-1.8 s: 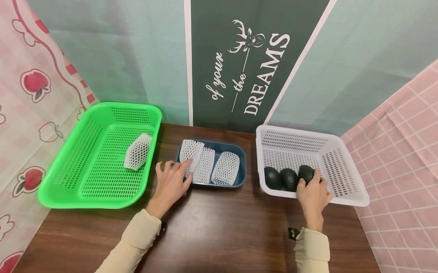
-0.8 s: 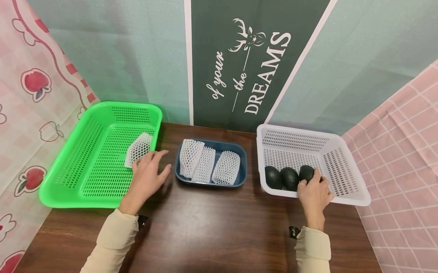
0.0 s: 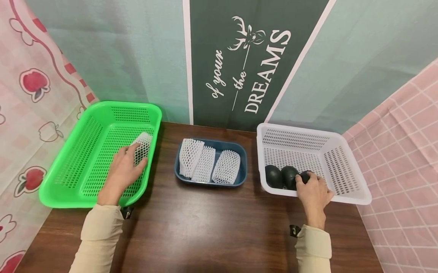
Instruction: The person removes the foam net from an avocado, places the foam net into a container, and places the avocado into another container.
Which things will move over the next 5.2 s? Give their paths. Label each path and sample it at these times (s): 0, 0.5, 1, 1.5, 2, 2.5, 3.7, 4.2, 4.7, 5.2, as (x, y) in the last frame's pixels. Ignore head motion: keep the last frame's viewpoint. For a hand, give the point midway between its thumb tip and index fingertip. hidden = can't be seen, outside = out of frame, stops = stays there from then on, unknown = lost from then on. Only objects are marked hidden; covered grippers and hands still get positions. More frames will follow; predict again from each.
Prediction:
dark green avocado: (307, 178) (307, 179) (309, 181) (313, 185) stops
left hand: (143, 151) (141, 151) (140, 155) (139, 144) (137, 139) (143, 143) (145, 147) stops
right hand: (311, 176) (313, 173) (311, 171) (279, 171) (265, 173) stops

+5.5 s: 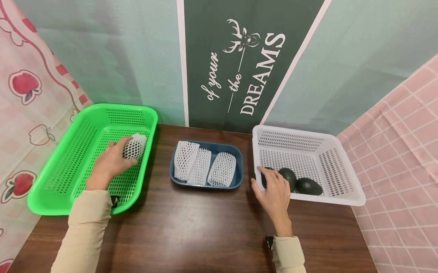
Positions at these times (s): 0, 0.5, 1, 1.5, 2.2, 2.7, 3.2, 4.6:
dark green avocado: (132, 149) (133, 145) (140, 149) (161, 167) (188, 192) (202, 210) (203, 212) (201, 213)
white foam net: (133, 148) (135, 143) (142, 148) (163, 164) (191, 191) (204, 209) (205, 211) (202, 213)
left hand: (136, 148) (135, 144) (143, 149) (164, 167) (193, 195) (206, 214) (207, 214) (203, 216)

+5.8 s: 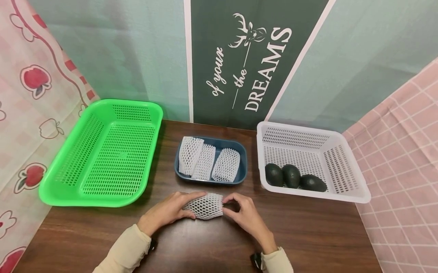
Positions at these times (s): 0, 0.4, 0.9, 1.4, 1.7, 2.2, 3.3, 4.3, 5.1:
dark green avocado: (205, 206) (206, 206) (211, 207) (212, 207) (213, 206) (217, 198) (257, 176) (299, 162) (307, 164)
white foam net: (205, 206) (205, 206) (206, 206) (206, 206) (207, 205) (206, 197) (199, 170) (207, 156) (212, 155)
left hand: (205, 208) (205, 207) (204, 207) (203, 206) (203, 204) (200, 196) (194, 173) (202, 158) (209, 155)
right hand: (225, 209) (221, 208) (218, 208) (219, 207) (221, 206) (223, 201) (266, 181) (307, 166) (316, 166)

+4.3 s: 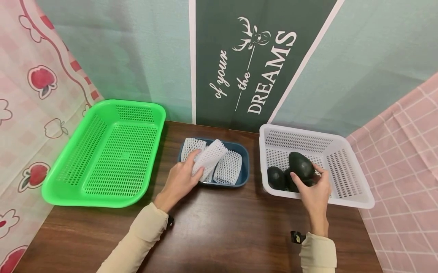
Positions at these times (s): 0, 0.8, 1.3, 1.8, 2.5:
white foam net: (209, 159) (215, 157) (219, 160) stops
left hand: (205, 160) (211, 157) (219, 161) (216, 165) (213, 164)
right hand: (310, 170) (318, 170) stops

